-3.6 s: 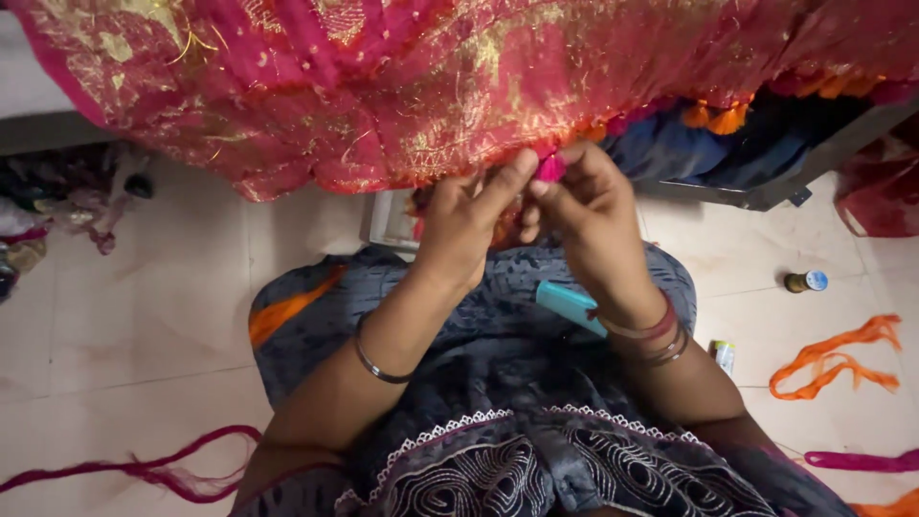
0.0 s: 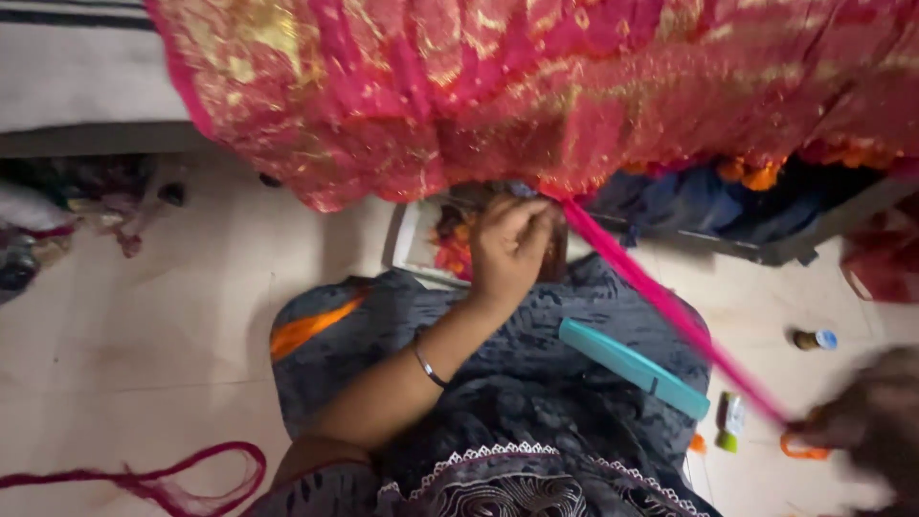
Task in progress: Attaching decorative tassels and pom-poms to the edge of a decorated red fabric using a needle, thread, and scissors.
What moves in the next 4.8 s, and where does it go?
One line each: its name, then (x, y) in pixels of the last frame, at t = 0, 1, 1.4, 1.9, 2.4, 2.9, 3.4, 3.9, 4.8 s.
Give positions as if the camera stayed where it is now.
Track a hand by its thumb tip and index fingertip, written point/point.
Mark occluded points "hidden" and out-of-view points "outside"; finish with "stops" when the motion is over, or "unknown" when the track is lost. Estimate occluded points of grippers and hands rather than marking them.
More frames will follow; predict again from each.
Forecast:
teal plastic comb: (635, 368) (635, 368) (635, 368) (623, 355) (698, 250) (686, 265) (680, 260) (660, 269) (531, 338)
magenta thread bundle: (668, 306) (562, 244) (561, 243) (554, 249) (559, 247) (564, 230) (563, 233) (559, 234) (566, 257)
left hand: (549, 213)/(548, 206) (544, 192)/(540, 163) (573, 193)/(577, 186) (579, 187)/(587, 180) (586, 194)/(580, 210) (587, 195)/(586, 211) (580, 192)/(582, 211) (576, 189)/(583, 205) (580, 208)/(582, 195)
right hand: (866, 404)/(840, 405) (579, 202)/(565, 194) (588, 270)/(592, 240) (623, 366)/(619, 340) (651, 249)/(617, 221) (638, 265)/(601, 251) (627, 266)/(597, 257) (609, 288)/(594, 283) (588, 221)/(574, 222)

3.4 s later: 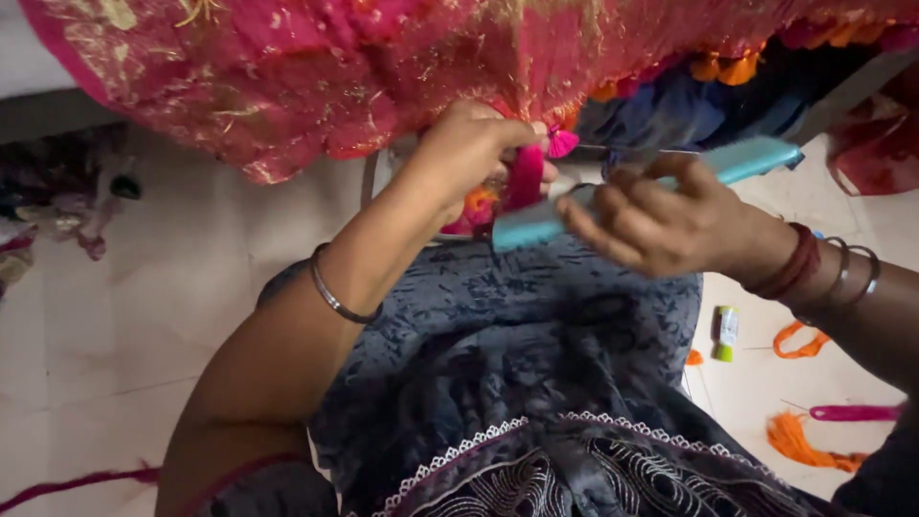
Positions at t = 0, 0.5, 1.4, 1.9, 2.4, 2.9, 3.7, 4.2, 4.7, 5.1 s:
teal plastic comb: (646, 194) (629, 206) (503, 296) stops
magenta thread bundle: (526, 178) (522, 180) (533, 204) (535, 203) (531, 195) (527, 202) (522, 202) (540, 163) (534, 177) (527, 190)
sewing needle with thread: (500, 249) (500, 249) (500, 249) (500, 249) (500, 249) (512, 229) hidden hidden hidden (548, 214)
left hand: (539, 130)/(544, 150) (535, 126)/(545, 144) (539, 147)/(541, 132) (535, 164)/(544, 161) (534, 139)/(545, 140) (535, 150)/(538, 145) (555, 144)/(551, 145) (571, 146)/(560, 142) (563, 152)/(560, 172) (537, 147)/(549, 157)
right hand: (598, 207)/(563, 201) (581, 233)/(563, 230) (554, 162)/(539, 164) (548, 135)/(533, 138) (543, 155)/(542, 136) (550, 154)/(522, 174) (663, 66)/(666, 82) unknown

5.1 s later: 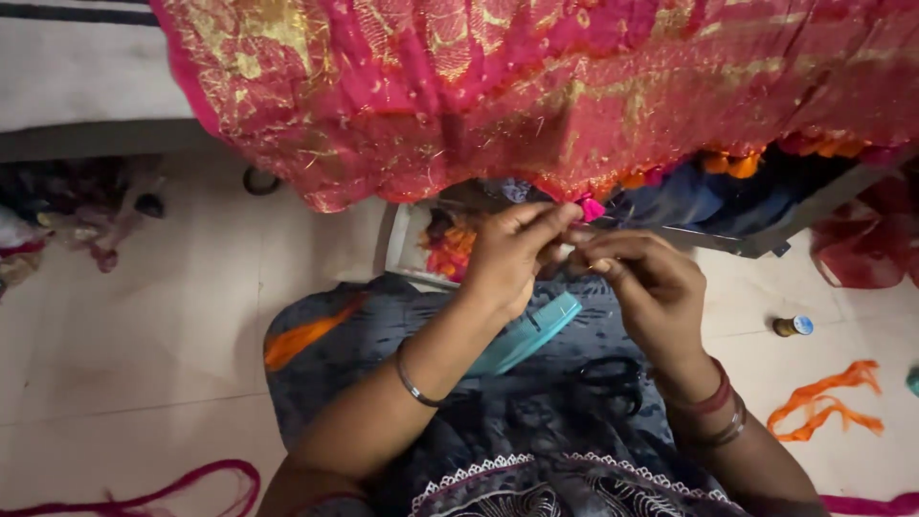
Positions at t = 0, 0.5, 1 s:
sewing needle with thread: (589, 263) (685, 242) (551, 266)
left hand: (566, 211)/(575, 221) (537, 199)/(547, 198) (557, 211)/(569, 218)
right hand: (602, 259)/(593, 253) (737, 230)/(723, 237) (561, 264)/(586, 244)

